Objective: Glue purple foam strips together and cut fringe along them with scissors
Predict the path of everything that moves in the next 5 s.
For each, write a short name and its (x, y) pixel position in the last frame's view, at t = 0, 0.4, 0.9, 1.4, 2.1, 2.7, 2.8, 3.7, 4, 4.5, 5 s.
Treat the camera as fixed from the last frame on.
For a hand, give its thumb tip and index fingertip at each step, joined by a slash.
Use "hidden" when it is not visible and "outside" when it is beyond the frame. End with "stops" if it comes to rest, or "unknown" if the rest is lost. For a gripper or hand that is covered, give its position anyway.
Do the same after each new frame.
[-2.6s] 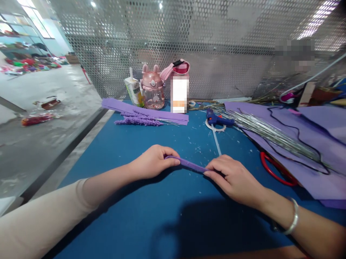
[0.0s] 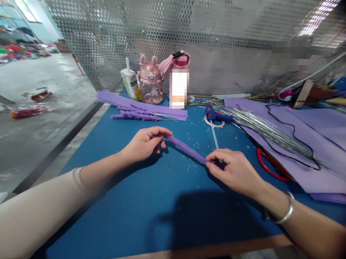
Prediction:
purple foam strip: (189, 151) (185, 160) (188, 163) (186, 166) (164, 135) (167, 135) (163, 131) (167, 133) stops
blue hot glue gun: (215, 115) (215, 115) (215, 115) (215, 115) (215, 115) (215, 115) (215, 115) (214, 114) (215, 114) (215, 110) (220, 132)
left hand: (166, 137)/(172, 135) (170, 141)/(171, 142) (176, 150)/(159, 149) (178, 146)/(174, 148) (165, 118)/(161, 112) (168, 136)/(172, 129) (173, 155)/(177, 148) (168, 145)/(173, 147) (168, 144)/(173, 146) (168, 145)/(174, 146) (169, 150)/(175, 152)
right hand: (209, 163)/(208, 166) (202, 167)/(202, 174) (203, 172)/(198, 167) (197, 171)/(197, 171) (183, 164)/(178, 166) (182, 160)/(178, 161) (182, 162)/(179, 163) (216, 122)/(218, 113) (218, 119)/(218, 111) (213, 121)/(210, 117) (223, 144)/(214, 138)

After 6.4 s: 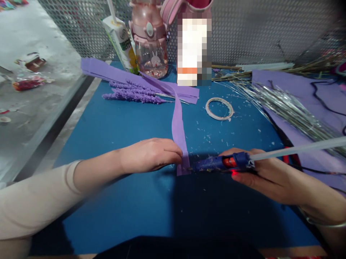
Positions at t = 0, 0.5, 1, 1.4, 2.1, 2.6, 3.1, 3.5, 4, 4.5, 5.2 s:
blue hot glue gun: (226, 162) (223, 153) (224, 151) (225, 152) (226, 152) (225, 152) (226, 148) (225, 147) (222, 143) stops
left hand: (176, 161)/(183, 167) (176, 160)/(183, 165) (182, 163)/(181, 166) (181, 171)/(185, 172) (183, 171)/(191, 171) (187, 172)/(191, 174) (184, 170)/(196, 165) (184, 166)/(186, 164) (186, 164)/(184, 165) (186, 166)/(189, 160) (185, 165)/(188, 162)
right hand: (233, 174)/(221, 164) (229, 167)/(227, 166) (229, 167)/(230, 168) (229, 169)/(227, 166) (230, 169)/(221, 161) (229, 168)/(221, 160) (232, 165)/(217, 151) (231, 162)/(221, 154) (225, 157)/(217, 151) (225, 153)/(220, 154) (224, 155)/(218, 154)

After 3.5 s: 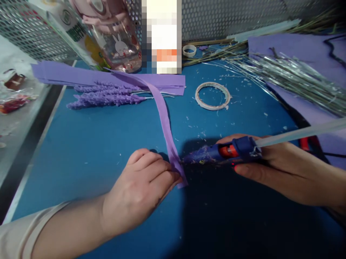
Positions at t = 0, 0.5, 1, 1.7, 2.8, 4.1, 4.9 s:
purple foam strip: (166, 128) (166, 126) (165, 126) (165, 127) (157, 137) stops
blue hot glue gun: (224, 152) (218, 147) (218, 143) (219, 143) (217, 157) (212, 153) (211, 150)
left hand: (176, 179)/(178, 177) (177, 177)/(175, 179) (178, 180)/(180, 171) (177, 178)/(180, 173) (175, 203)/(187, 203) (173, 194)/(175, 197) (179, 194)/(179, 175)
right hand: (235, 169)/(220, 159) (226, 163)/(214, 155) (225, 157)/(218, 159) (225, 160)/(217, 159) (227, 176)/(209, 163) (220, 168)/(206, 161) (219, 165)/(210, 162)

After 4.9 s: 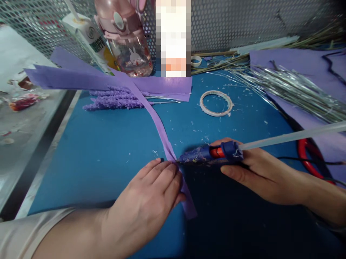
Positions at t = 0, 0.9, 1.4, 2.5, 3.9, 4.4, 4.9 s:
purple foam strip: (164, 138) (165, 149) (170, 155) (170, 155) (170, 155) (165, 152) (169, 150)
blue hot glue gun: (214, 153) (208, 156) (205, 153) (202, 147) (202, 144) (333, 107) (230, 111)
left hand: (183, 193)/(184, 176) (178, 198)/(181, 195) (178, 196)/(181, 199) (177, 195)/(178, 184) (184, 195)/(166, 161) (172, 169)/(166, 161) (164, 151)/(163, 150)
right hand: (221, 167)/(212, 164) (220, 170)/(218, 169) (214, 167)/(211, 166) (208, 160)/(209, 160) (209, 155)/(209, 159) (321, 128)/(278, 127) (248, 120)/(231, 102)

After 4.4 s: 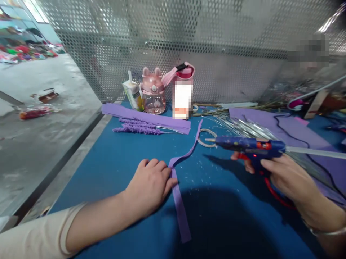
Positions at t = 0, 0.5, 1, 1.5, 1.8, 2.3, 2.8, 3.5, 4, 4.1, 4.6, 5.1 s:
purple foam strip: (173, 167) (175, 167) (182, 149) (183, 160) (184, 161) (178, 156) (178, 156) (186, 162) (183, 164) (184, 165) (190, 167) (192, 172)
blue hot glue gun: (255, 147) (217, 144) (220, 144) stops
left hand: (178, 179)/(172, 175) (172, 167)/(170, 167) (182, 154)/(180, 158) (184, 163)/(185, 170) (184, 165)/(185, 174) (182, 162)/(183, 168) (180, 164)/(181, 170) (179, 161)/(177, 173) (180, 160)/(177, 180) (178, 159)/(182, 180) (183, 169)/(181, 193) (182, 166)/(189, 193)
right hand: (255, 157)/(240, 156) (229, 151)/(217, 138) (191, 173)/(197, 176) (186, 180)/(193, 191) (187, 186)/(191, 195) (185, 188)/(193, 198) (184, 195)/(191, 203) (217, 135)/(217, 153) (228, 126)/(226, 141) (228, 126)/(227, 141) (229, 126)/(230, 136) (224, 129)/(229, 136)

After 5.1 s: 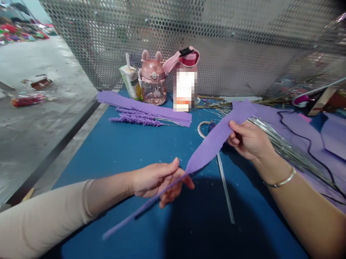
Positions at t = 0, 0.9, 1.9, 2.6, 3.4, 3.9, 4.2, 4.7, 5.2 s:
purple foam strip: (192, 165) (160, 148) (174, 161) (181, 165) (173, 156) (174, 156) (171, 159) (173, 160) (175, 161)
blue hot glue gun: (213, 128) (219, 137) (244, 121) (247, 118) (207, 150) (205, 151) (201, 156) (197, 156) (200, 163)
left hand: (182, 160)/(188, 187) (165, 139)/(168, 142) (178, 169)/(180, 148) (180, 177)/(183, 153) (155, 154)/(163, 155) (163, 155)/(171, 149) (161, 161)/(168, 160) (164, 164)/(171, 164) (167, 159)/(171, 161)
right hand: (227, 123)/(232, 130) (230, 140)/(227, 126) (244, 125)/(238, 120) (255, 113)/(239, 116) (213, 150)/(205, 154) (212, 157)/(205, 161) (210, 160)/(203, 165) (206, 161)/(201, 166) (210, 166)/(203, 169)

